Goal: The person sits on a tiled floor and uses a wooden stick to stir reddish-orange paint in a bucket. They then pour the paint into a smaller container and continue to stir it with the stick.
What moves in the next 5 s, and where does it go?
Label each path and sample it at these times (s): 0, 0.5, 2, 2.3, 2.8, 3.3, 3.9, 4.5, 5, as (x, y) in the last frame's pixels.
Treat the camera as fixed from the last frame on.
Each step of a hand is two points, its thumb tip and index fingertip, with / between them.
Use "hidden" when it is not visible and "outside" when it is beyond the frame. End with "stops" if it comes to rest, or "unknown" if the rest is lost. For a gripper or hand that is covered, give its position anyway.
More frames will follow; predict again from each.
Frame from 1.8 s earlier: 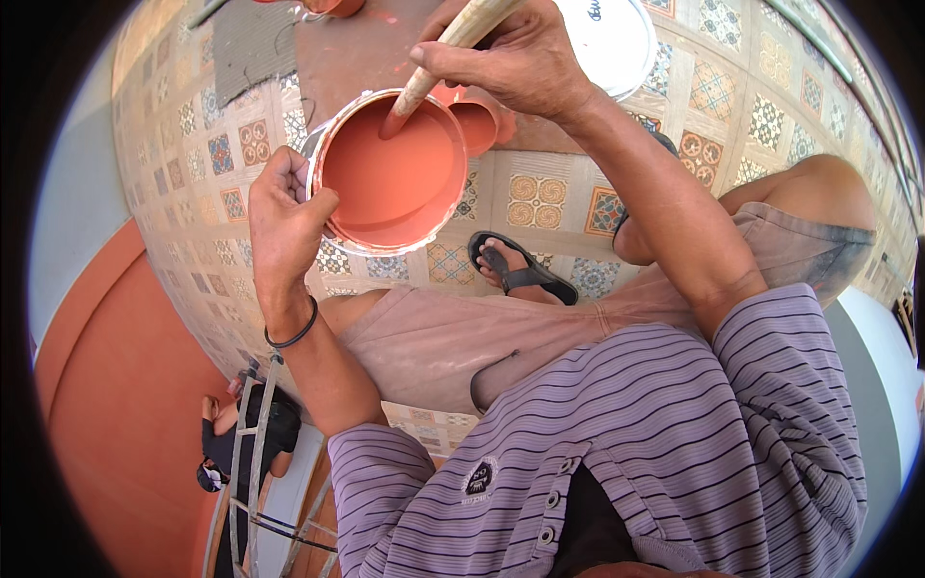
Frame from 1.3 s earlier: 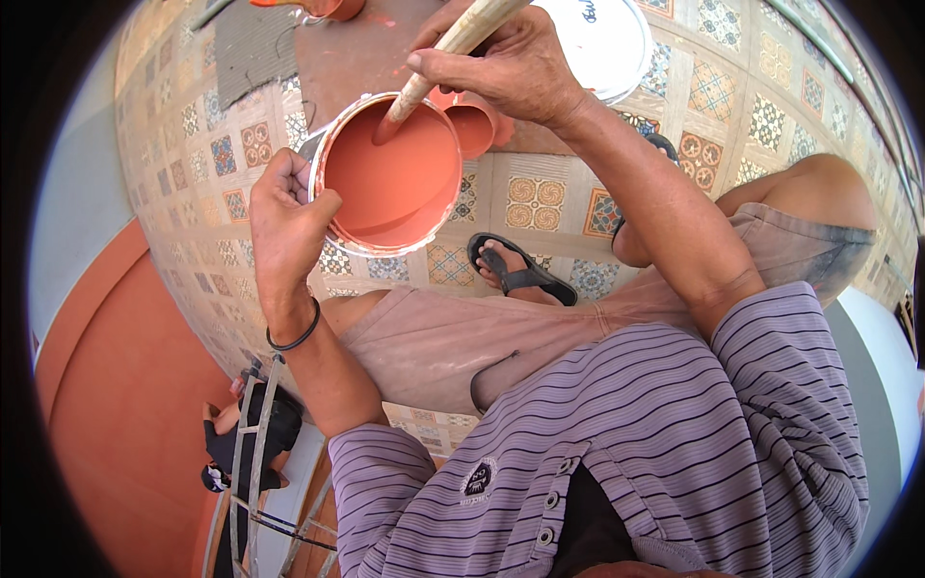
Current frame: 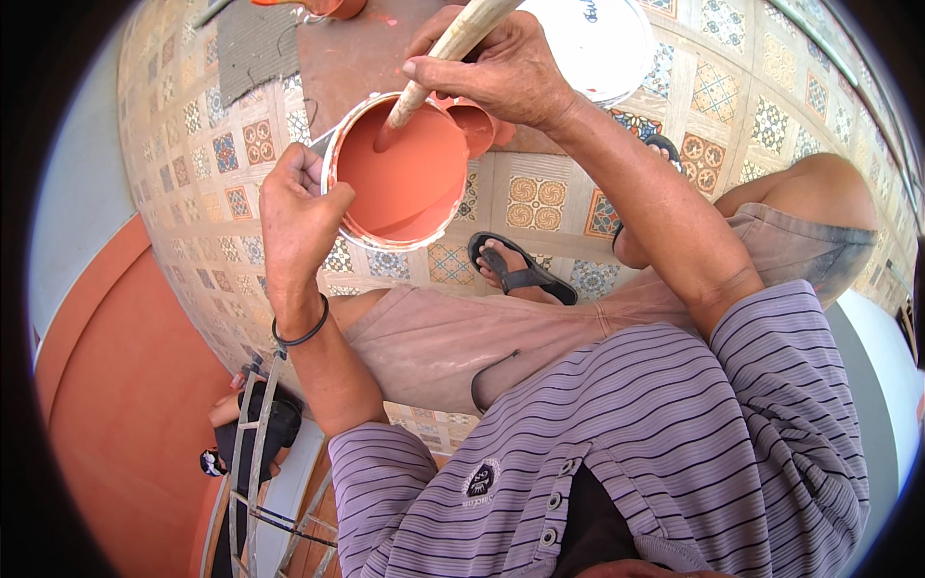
open bucket of orange paint: (395, 172) hidden (350, 138) (350, 101) (346, 85) (320, 114) stops
long pale hollow stirring stick: (452, 43) (449, 43) outside outside (554, 10) (631, 101) (513, 145) (502, 137) (498, 139)
right hand: (413, 65)/(406, 57) (408, 65)/(403, 56) outside outside outside (694, 87)/(695, 72) (470, 159)/(465, 140) (467, 148)/(455, 137) (468, 148)/(461, 143)

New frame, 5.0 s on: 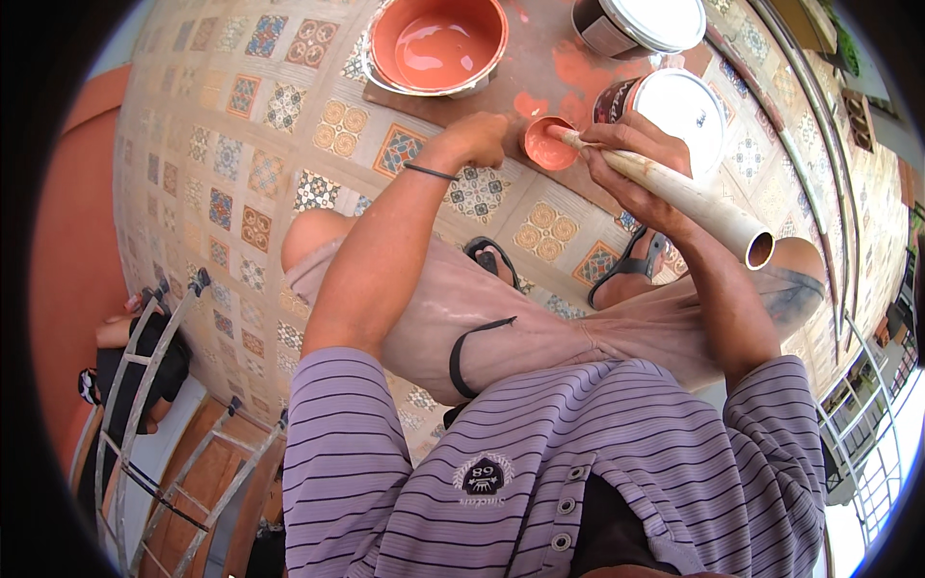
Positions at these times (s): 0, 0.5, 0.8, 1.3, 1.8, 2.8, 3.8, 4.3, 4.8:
long pale hollow stirring stick: (622, 162) (620, 169) (616, 163) (633, 147) (637, 141) (641, 100) (579, 92) (580, 94) (575, 79)
small paint cup: (549, 143) (549, 143) (543, 143) (550, 143) (555, 137) (577, 128) stops
left hand: (488, 162)/(509, 114) (513, 179)/(526, 117) (525, 176)/(536, 115) (533, 176)/(545, 119) (543, 170)/(547, 117) (520, 153)/(521, 117) (573, 119)/(568, 104) (576, 120)/(567, 109) (571, 116)/(558, 103)
right hand: (589, 154)/(588, 147) (589, 154)/(586, 141) (578, 153)/(579, 142) (592, 140)/(594, 120) (591, 137)/(599, 121) (581, 107)/(593, 86) (617, 24)/outside (697, 79)/(713, 77) (695, 112)/(708, 99)

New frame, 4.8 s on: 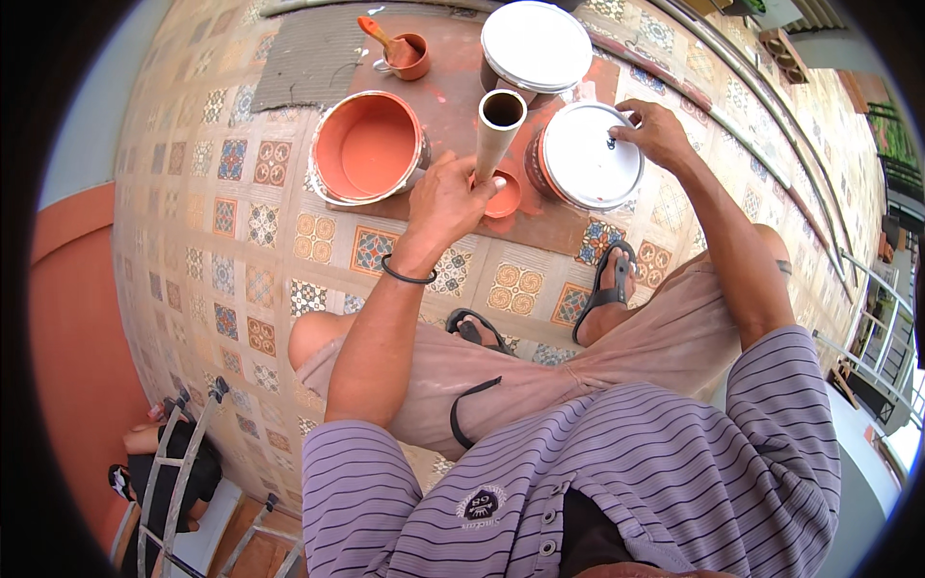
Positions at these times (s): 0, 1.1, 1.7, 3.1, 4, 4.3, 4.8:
long pale hollow stirring stick: (490, 149) (505, 150) (578, 165) (678, 134) (679, 122) (689, 131) (680, 131)
small paint cup: (502, 194) (502, 194) (502, 194) (536, 147) (552, 154) (557, 155) (549, 156)
white bucket lid with black writing: (593, 155) (707, 165) stops
left hand: (495, 184)/(483, 175) (506, 184)/(492, 176) (483, 240)/(453, 182) (544, 185)/(530, 114) (562, 191)/(549, 124) stops
right hand: (612, 133)/(624, 115) (655, 122)/(678, 108) (530, 177)/(538, 167) (623, 159)/(636, 125) (646, 143)/(651, 114) (658, 148)/(665, 134) (646, 150)/(652, 138)

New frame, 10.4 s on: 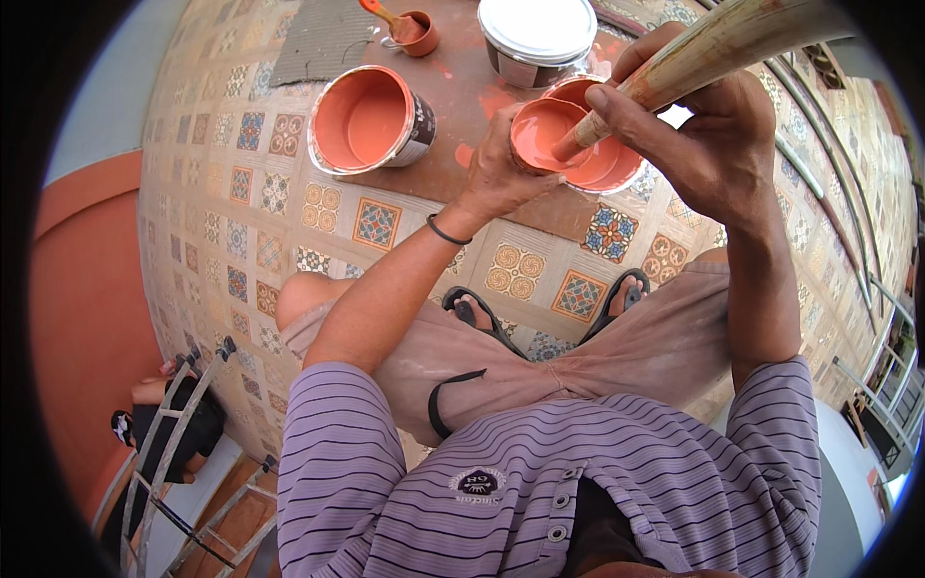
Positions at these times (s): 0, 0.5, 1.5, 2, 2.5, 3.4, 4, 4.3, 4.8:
right hand: (600, 105)/(600, 83) (603, 98)/(607, 69) (592, 118)/(595, 93) (599, 100)/(608, 77) (590, 110)/(596, 84) (606, 98)/(616, 93) (607, 103)/(614, 101) (617, 96)/(624, 93) (611, 102)/(618, 98)

